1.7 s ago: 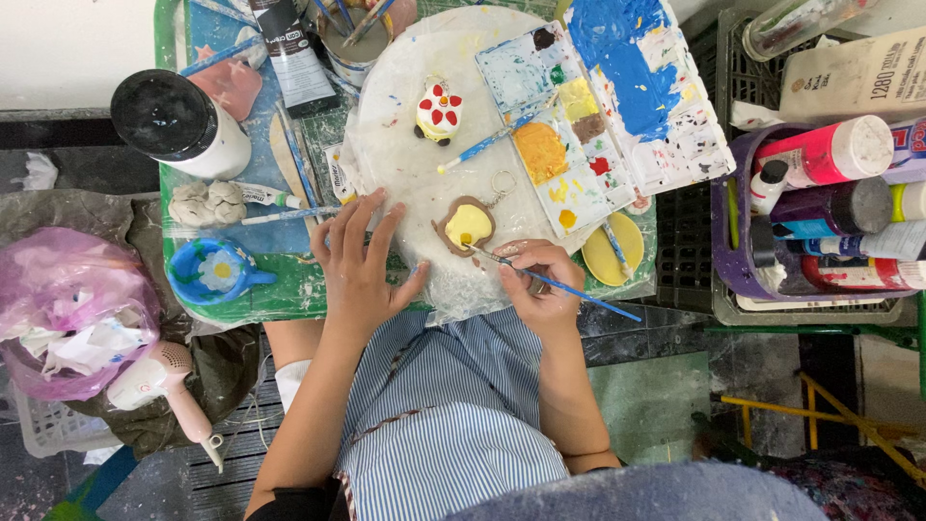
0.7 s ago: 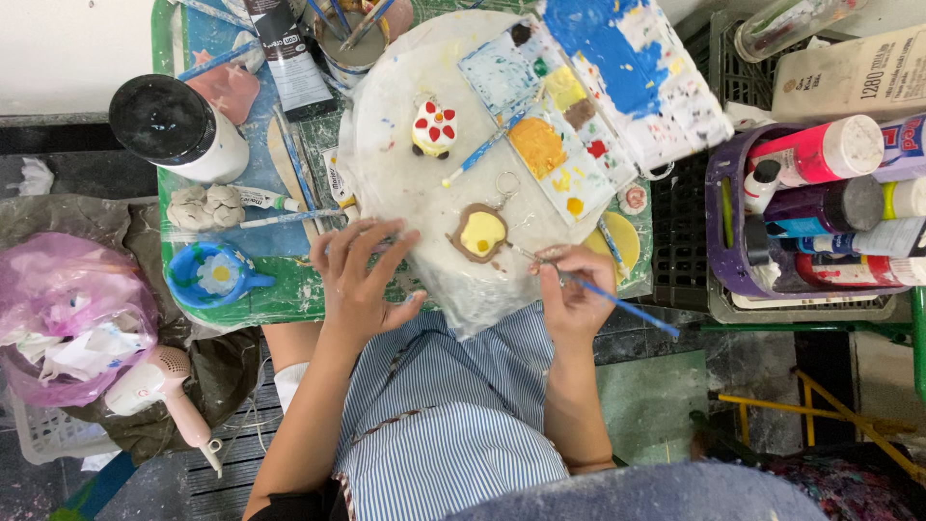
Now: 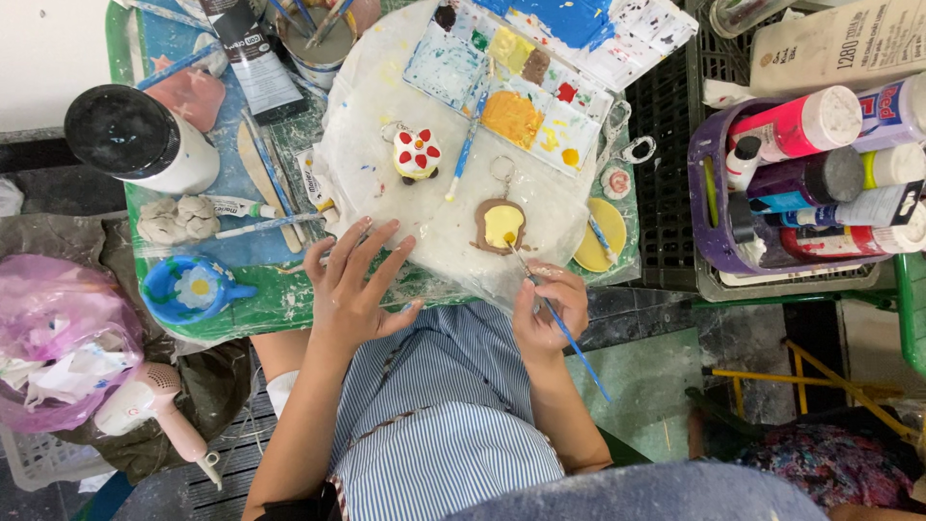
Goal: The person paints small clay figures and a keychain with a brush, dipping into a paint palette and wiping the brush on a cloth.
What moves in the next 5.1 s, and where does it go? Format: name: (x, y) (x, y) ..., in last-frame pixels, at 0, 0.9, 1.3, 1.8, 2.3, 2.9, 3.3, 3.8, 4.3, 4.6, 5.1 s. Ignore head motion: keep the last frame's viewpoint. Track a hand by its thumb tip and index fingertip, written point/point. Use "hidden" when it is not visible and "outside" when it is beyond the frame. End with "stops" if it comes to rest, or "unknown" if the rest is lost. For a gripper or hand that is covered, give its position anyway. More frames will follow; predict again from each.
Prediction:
thin blue paintbrush: (557, 318) (576, 315) (575, 314) (579, 315) (589, 316) (622, 282) (629, 309) (698, 271) (676, 124) (657, 101) (674, 228)
left hand: (425, 294)/(408, 245) (430, 299)/(409, 241) (431, 299)/(409, 242) (431, 298)/(409, 242) (431, 299)/(409, 243) (433, 300)/(409, 243) (434, 302)/(412, 245) (412, 311)/(400, 249) (402, 279)/(391, 241) (405, 283)/(399, 248) (425, 297)/(421, 267)
right hand: (525, 275)/(546, 282) (546, 267)/(569, 273) (542, 265)/(561, 271) (547, 265)/(570, 270) (554, 265)/(576, 271) (586, 254)/(583, 248) (591, 265)/(584, 261) (657, 230)/(654, 223) (627, 101)/(625, 107) (620, 84)/(619, 89) (632, 191)/(645, 187)

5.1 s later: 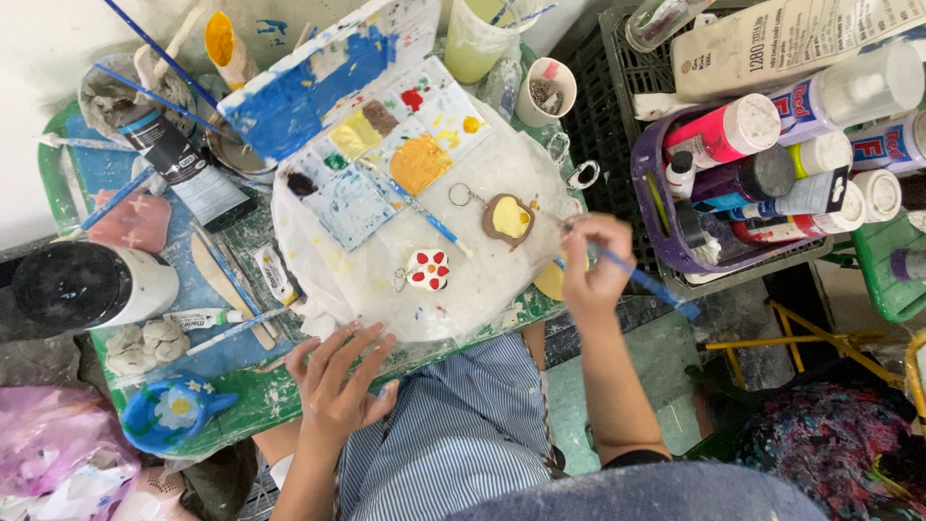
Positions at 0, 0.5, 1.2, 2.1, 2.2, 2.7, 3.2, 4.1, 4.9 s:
thin blue paintbrush: (616, 262) (570, 292) (569, 225) (568, 231) (568, 232) (570, 233) (566, 233) (593, 274) (598, 269)
left hand: (395, 372)/(387, 342) (407, 372)/(398, 331) (405, 368)/(401, 330) (406, 370)/(399, 331) (407, 369)/(400, 330) (408, 369)/(399, 329) (404, 368)/(395, 328) (370, 361)/(364, 322) (416, 359)/(408, 330)
right hand: (572, 232)/(583, 227) (544, 259)/(558, 260) (535, 192)/(548, 189) (536, 192)/(549, 190) (536, 193)/(549, 192) (542, 194)/(553, 194) (539, 198)/(551, 195) (571, 244)/(586, 243) (565, 240)/(578, 239)

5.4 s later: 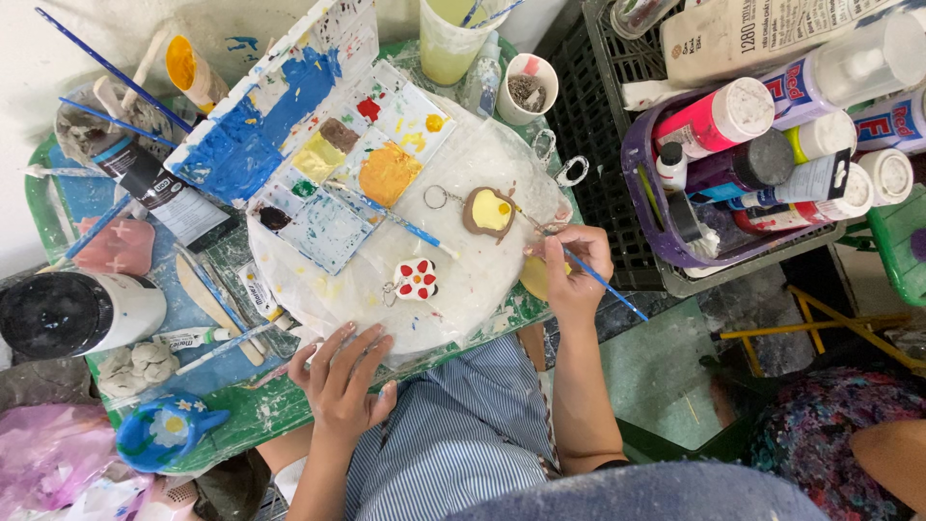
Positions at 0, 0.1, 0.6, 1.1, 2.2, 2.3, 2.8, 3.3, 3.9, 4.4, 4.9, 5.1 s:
thin blue paintbrush: (579, 263) (581, 266) (570, 319) (505, 354) (399, 272) (401, 273) (396, 267) (392, 263) (396, 270) (396, 268) (407, 265) (468, 297)
round white plastic-covered turntable: (398, 227) (399, 227) (386, 214) (373, 236) (339, 236) stops
left hand: (391, 375)/(385, 345) (384, 373)/(380, 344) (379, 373)/(364, 347) (361, 395)/(348, 368) (320, 346)/(239, 307) (320, 344)/(238, 308) (319, 341)/(238, 308) (319, 340)/(238, 307) (320, 341)/(240, 308) (320, 342)/(242, 309) (322, 345)/(243, 312) (325, 356)/(255, 324)
right hand: (549, 239)/(561, 239) (550, 243)/(561, 242) (538, 297)/(551, 294) (462, 344)/(469, 335) (346, 294)/(355, 280) (347, 293)/(354, 280) (349, 292)/(356, 277) (346, 285)/(355, 272) (346, 293)/(357, 280) (347, 290)/(355, 277) (368, 276)/(379, 266) (414, 291)/(427, 285)

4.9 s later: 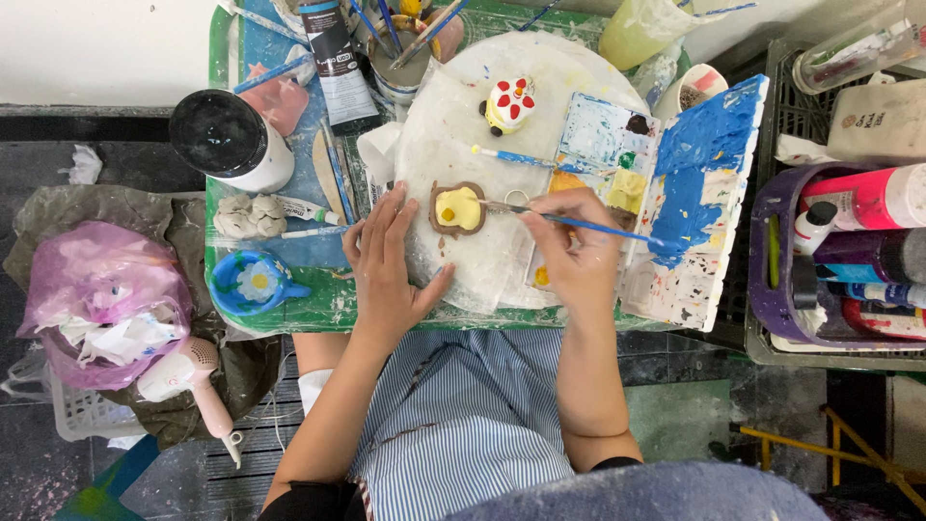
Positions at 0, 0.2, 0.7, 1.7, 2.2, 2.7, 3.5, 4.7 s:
thin blue paintbrush: (569, 221) (616, 273) (657, 315) (628, 323) (639, 320) (632, 317) (638, 315) (637, 326)
left hand: (451, 265)/(409, 204) (450, 276)/(413, 219) (471, 321)/(453, 268) (437, 312)/(424, 278) (408, 313)/(393, 281) stops
right hand: (526, 219)/(542, 213) (562, 249)/(580, 248) (633, 297)/(632, 299) (598, 300)/(603, 298) stops

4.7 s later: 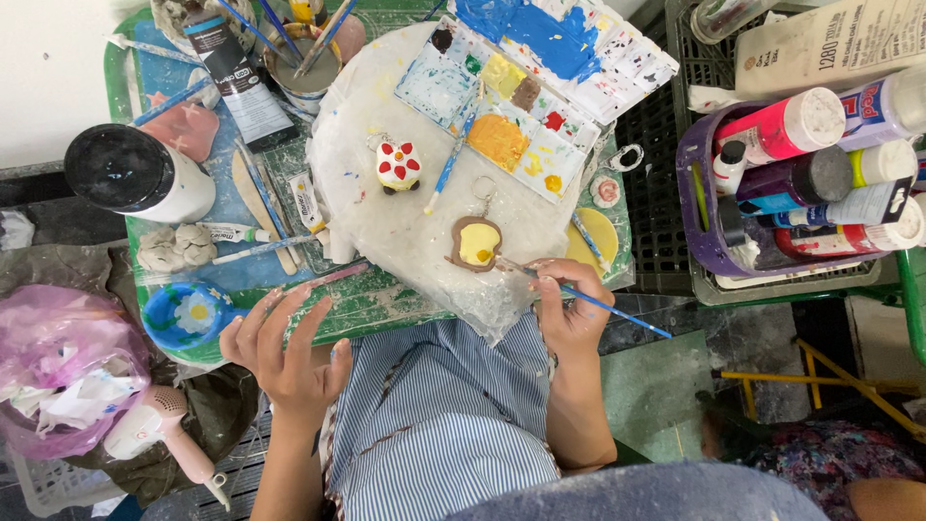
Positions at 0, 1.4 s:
thin blue paintbrush: (580, 295) (567, 316)
right hand: (541, 275)/(545, 270) (527, 289)/(535, 282)

